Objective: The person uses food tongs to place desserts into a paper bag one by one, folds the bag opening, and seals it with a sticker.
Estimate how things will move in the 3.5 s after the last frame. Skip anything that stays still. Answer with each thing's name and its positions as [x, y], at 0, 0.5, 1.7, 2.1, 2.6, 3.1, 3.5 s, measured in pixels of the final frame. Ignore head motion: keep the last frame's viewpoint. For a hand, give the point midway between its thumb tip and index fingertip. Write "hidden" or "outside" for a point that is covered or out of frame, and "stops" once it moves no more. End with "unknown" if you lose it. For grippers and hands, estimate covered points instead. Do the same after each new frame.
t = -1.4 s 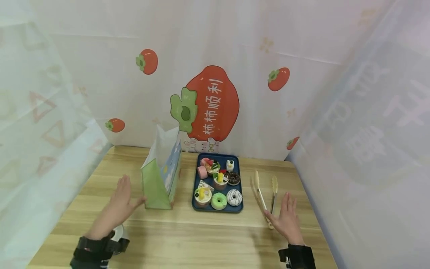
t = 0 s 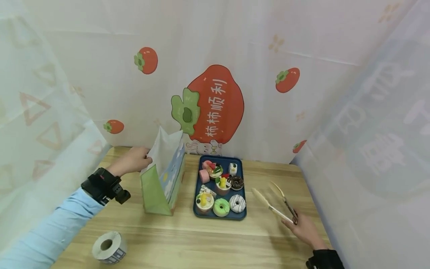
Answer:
green and white paper bag: [163, 176] [163, 175] [162, 175] [161, 175] [153, 172] [154, 175] [154, 178]
metal food tongs with cream tips: [278, 205] [258, 207] [255, 205] [262, 195] [244, 165] [212, 152] [197, 145]
white donut with chocolate stripes: [237, 203] [237, 203] [237, 204] [242, 188] [220, 155] [190, 150] [179, 150]
right hand: [284, 218] [269, 218] [268, 213] [277, 202] [260, 172] [229, 154] [210, 144]

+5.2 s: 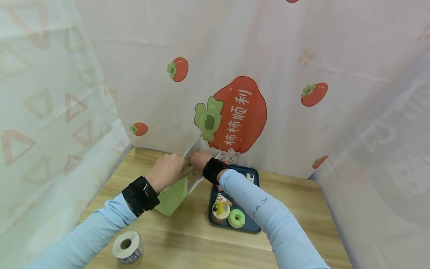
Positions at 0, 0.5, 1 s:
metal food tongs with cream tips: [187, 169] [188, 171] [195, 160]
right hand: [193, 170] [192, 170] [206, 160]

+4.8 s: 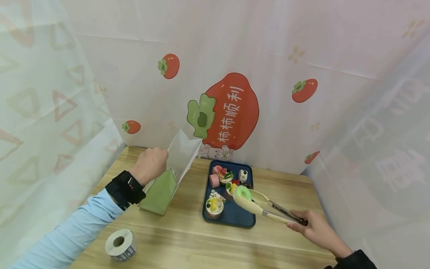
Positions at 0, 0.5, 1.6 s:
metal food tongs with cream tips: [268, 208] [256, 178] [198, 147]
green donut: [243, 194] [228, 162] [181, 152]
right hand: [284, 219] [271, 188] [212, 148]

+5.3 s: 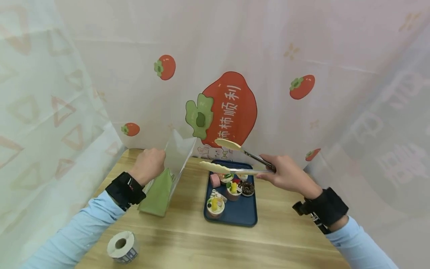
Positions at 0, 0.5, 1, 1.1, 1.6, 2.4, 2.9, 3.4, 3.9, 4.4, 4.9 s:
metal food tongs with cream tips: [239, 161] [243, 196] [241, 217] [240, 217] [235, 219] [233, 216] [236, 216] [243, 212] [246, 192] [224, 159] [206, 151]
cupcake with yellow fruit and a blueberry: [215, 206] [215, 206] [215, 206] [215, 206] [215, 206] [215, 206] [220, 204] [223, 200] [222, 176] [199, 144] [182, 145]
right hand: [253, 171] [259, 206] [254, 229] [252, 230] [245, 231] [244, 230] [248, 229] [255, 225] [259, 204] [238, 171] [219, 155]

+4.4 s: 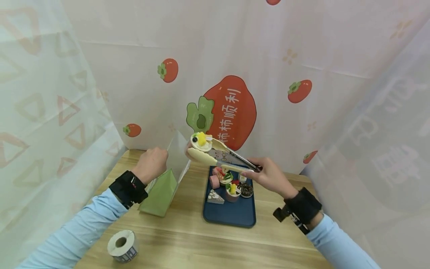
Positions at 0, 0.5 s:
metal food tongs with cream tips: [224, 158] [207, 151]
cupcake with yellow fruit and a blueberry: [200, 144] [184, 145]
right hand: [238, 170] [219, 155]

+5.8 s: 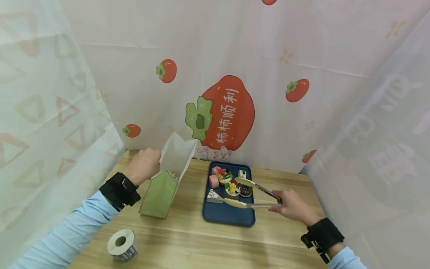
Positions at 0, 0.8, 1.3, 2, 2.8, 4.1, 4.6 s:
metal food tongs with cream tips: [253, 196] [249, 195] [249, 195] [250, 192] [257, 189] [218, 152] [204, 148]
cupcake with yellow, red and green toppings: [232, 190] [232, 190] [232, 190] [234, 186] [239, 181] [196, 147] [181, 144]
right hand: [266, 203] [260, 204] [258, 202] [260, 201] [269, 199] [233, 159] [218, 150]

